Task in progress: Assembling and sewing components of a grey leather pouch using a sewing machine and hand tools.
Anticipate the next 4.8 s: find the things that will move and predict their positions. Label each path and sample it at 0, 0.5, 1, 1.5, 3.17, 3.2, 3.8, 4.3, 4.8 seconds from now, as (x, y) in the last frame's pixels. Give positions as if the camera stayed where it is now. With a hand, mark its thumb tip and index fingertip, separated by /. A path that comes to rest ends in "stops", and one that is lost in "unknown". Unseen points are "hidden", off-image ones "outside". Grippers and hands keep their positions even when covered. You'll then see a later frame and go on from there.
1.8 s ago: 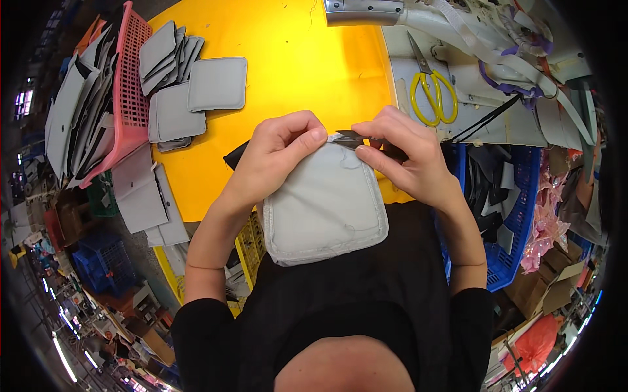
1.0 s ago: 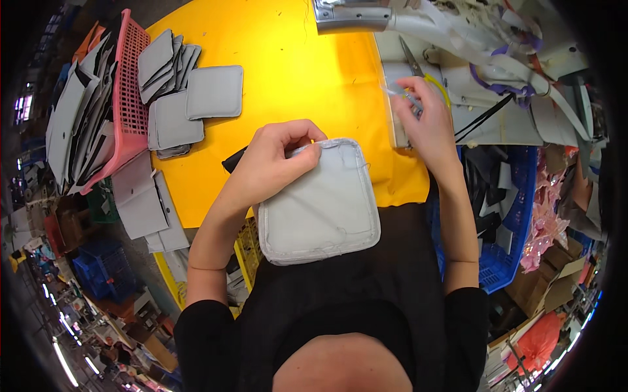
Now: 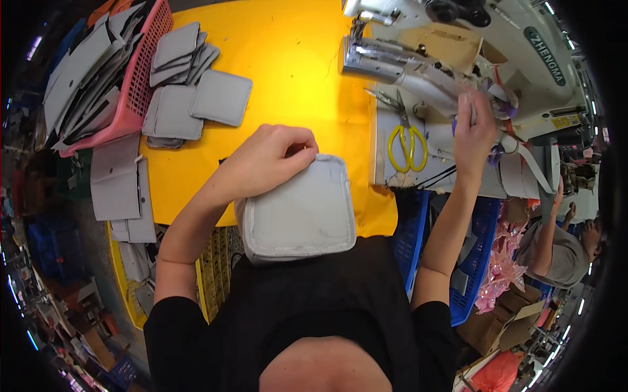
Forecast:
grey leather pouch: (297, 209) (297, 223) (251, 146) (290, 57) (282, 25) (281, 29) (279, 58) (271, 118) (250, 161)
left hand: (307, 157)/(305, 162) (289, 157)/(299, 149) (188, 208)/(210, 175) (258, 35)/(253, 50) (290, 46)/(274, 57) (297, 57)/(281, 67) (255, 8)/(241, 22) (217, 111)/(209, 136) (203, 165)/(194, 159)
right hand: (459, 99)/(459, 90) (334, 169)/(334, 170) (329, 119)/(324, 138) (335, 81)/(326, 91) (490, 142)/(479, 132) (527, 153)/(518, 140) (582, 160)/(585, 151) (571, 176)/(576, 176) (381, 103)/(382, 91)

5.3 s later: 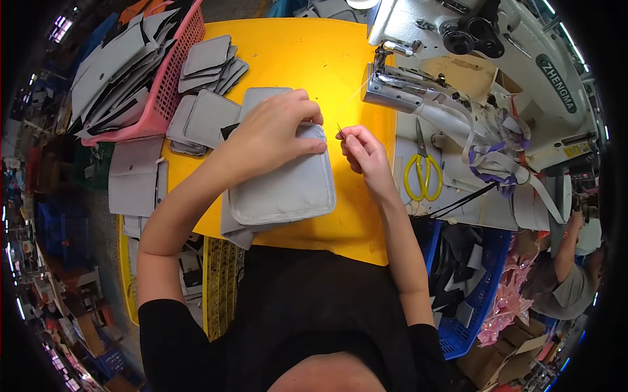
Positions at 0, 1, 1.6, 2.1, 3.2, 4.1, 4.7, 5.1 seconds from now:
grey leather pouch: (282, 181) (282, 192) (291, 198) (297, 201) (307, 204) (294, 219) (302, 224) (310, 231)
black thread snips: (343, 136) (366, 137) (369, 153) (373, 153) (369, 180) (366, 196) (372, 204) (370, 199)
left hand: (307, 136)/(310, 121) (314, 134)/(318, 133) (325, 135)/(317, 135) (330, 126)/(325, 127) (322, 100)/(328, 89) (329, 179)/(324, 177) stops
right hand: (349, 139)/(340, 138) (344, 147)/(343, 154) (362, 152)/(366, 148) (355, 146)/(355, 146) (362, 176)/(367, 182) (356, 199)/(356, 192) (367, 207)/(370, 198) (365, 203)/(370, 192)

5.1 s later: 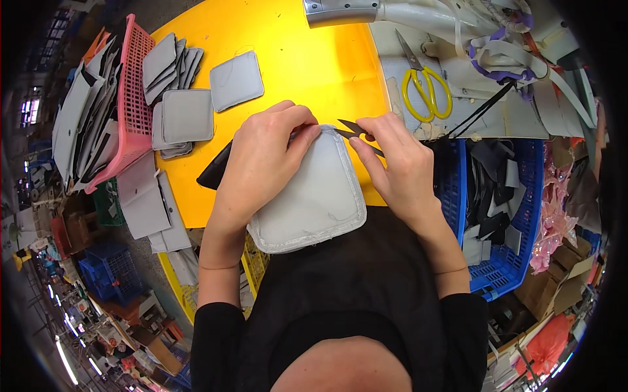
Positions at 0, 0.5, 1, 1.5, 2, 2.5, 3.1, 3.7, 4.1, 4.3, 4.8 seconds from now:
grey leather pouch: (306, 191) (299, 188) (291, 184) (281, 180) (299, 122) (303, 123) (308, 117) (325, 183) (330, 193) stops
black thread snips: (361, 135) (374, 137) (374, 152) (348, 184) (311, 171) (324, 170) (326, 169) (380, 198) (380, 115) (374, 115) (371, 106)
right hand: (361, 141)/(361, 126) (369, 145)/(368, 128) (375, 162)/(375, 145) (337, 189)/(333, 158) (316, 183)/(308, 154) (329, 184)/(314, 159) (326, 176)/(312, 156) (376, 148)/(360, 139) (374, 124)/(369, 109) (370, 127)/(361, 109) (363, 135)/(354, 120)

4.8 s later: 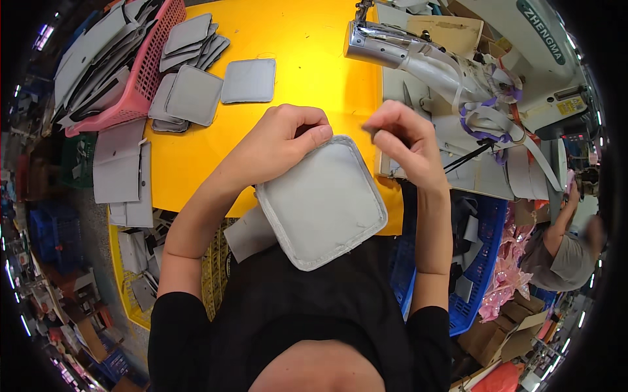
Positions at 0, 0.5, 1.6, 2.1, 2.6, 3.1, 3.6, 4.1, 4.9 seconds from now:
grey leather pouch: (321, 202) (330, 208) (330, 198) (338, 201) (327, 198) (334, 203) (335, 203) (322, 197) (296, 171)
black thread snips: (378, 132) (360, 153) (385, 214) (367, 154) (390, 232) (385, 142) (384, 139) (412, 218) (405, 148)
left hand: (326, 132)/(321, 140) (323, 160)/(332, 152) (327, 168)/(338, 150) (325, 167)/(335, 151) (320, 163)/(329, 147) (324, 168)/(330, 152) (316, 152)/(328, 153) (299, 142)/(313, 149) (364, 191)/(356, 146)
right hand: (364, 155)/(361, 140) (368, 150)/(361, 136) (374, 205)/(374, 196) (384, 158)/(380, 150) (383, 210)/(376, 192) (390, 149)/(391, 134) (380, 147)/(381, 139) (386, 203)/(383, 207) (387, 145)/(382, 153)

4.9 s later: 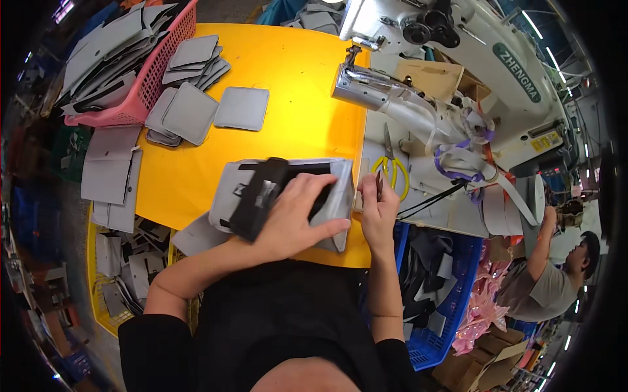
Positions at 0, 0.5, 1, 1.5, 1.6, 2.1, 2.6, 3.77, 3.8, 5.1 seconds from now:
grey leather pouch: (275, 199) (265, 182) (293, 182) stops
black thread snips: (379, 185) (363, 106) (353, 105) (408, 184) (415, 192) (382, 81) (376, 74) (391, 82) (393, 83) (419, 137)
metal swing-arm binding guide: (375, 80) (376, 80) (374, 85) (410, 148) (412, 146) (417, 151) stops
left hand: (336, 223)/(332, 180) (325, 192)/(318, 171) (335, 80)/(324, 76) (318, 84)/(314, 86) (336, 85)/(330, 82) (350, 103)/(328, 71) (333, 104)/(354, 81) (344, 81)/(341, 74) (345, 79)/(342, 73) (341, 71)/(357, 64)
right hand: (362, 181)/(356, 188) (359, 116)/(362, 90) (359, 111)/(357, 79) (411, 183)/(408, 154) (419, 188)/(415, 159) (387, 95)/(390, 81) (374, 84)/(375, 75) (394, 90)/(397, 85) (397, 93)/(400, 88) (417, 143)/(417, 127)

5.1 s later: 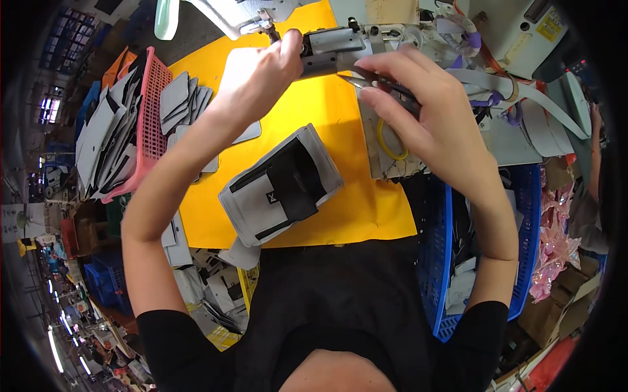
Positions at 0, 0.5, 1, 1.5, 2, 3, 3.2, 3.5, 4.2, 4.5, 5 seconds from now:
black thread snips: (378, 85) (350, 151) (363, 167) (473, 175) (400, 197) (358, 50) (354, 44) (358, 46) hidden hidden hidden
small metal bobbin: hidden (310, 142) (324, 169) (312, 178) (332, 185) hidden hidden hidden (297, 49) stops
left hand: (281, 54)/(289, 39) (309, 158)/(308, 135) (321, 184)/(321, 164) (310, 187)/(317, 171) (328, 192)/(335, 172) (300, 52)/(303, 46) (293, 42)/(297, 36) (291, 53)/(298, 42) (277, 57)/(277, 36) (280, 82)/(288, 82) (278, 55)/(280, 60)
right hand: (378, 95)/(370, 76) (325, 145)/(323, 133) (342, 165)/(341, 163) (453, 168)/(451, 172) (380, 189)/(378, 164) (361, 64)/(344, 51) (360, 52)/(345, 40) (367, 58)/(356, 45) (395, 156)/(359, 140) unknown

